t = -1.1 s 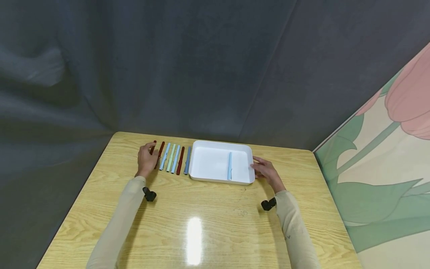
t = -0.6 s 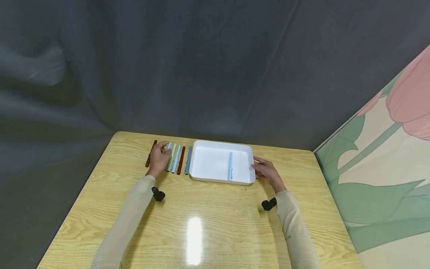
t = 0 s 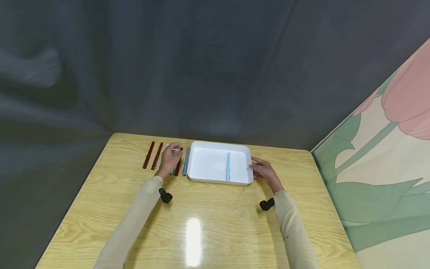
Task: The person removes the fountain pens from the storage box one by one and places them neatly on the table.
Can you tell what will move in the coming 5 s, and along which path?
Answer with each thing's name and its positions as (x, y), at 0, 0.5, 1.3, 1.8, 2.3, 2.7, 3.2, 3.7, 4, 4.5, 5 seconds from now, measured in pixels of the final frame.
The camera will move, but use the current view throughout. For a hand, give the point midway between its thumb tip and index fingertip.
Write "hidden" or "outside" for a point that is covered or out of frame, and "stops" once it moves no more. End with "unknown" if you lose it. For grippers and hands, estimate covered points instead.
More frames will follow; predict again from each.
light blue fountain pen: (228, 167) (228, 167) (228, 167) (228, 167) (228, 167) (228, 165) (226, 168) (220, 168) (214, 165) (210, 161) (200, 151)
left hand: (187, 148) (198, 150) (217, 159) (229, 169) (234, 173) (231, 175) (223, 171) (218, 173) (216, 169) (213, 165) (203, 156)

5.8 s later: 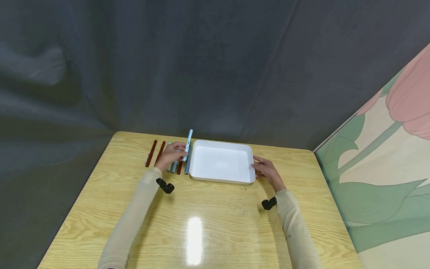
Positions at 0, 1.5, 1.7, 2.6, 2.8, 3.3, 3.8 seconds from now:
light blue fountain pen: (188, 145) (159, 146) (156, 146) (147, 147) (146, 148) stops
left hand: (192, 149) (163, 150) (160, 150) (151, 151) (150, 152) (147, 154) (148, 155)

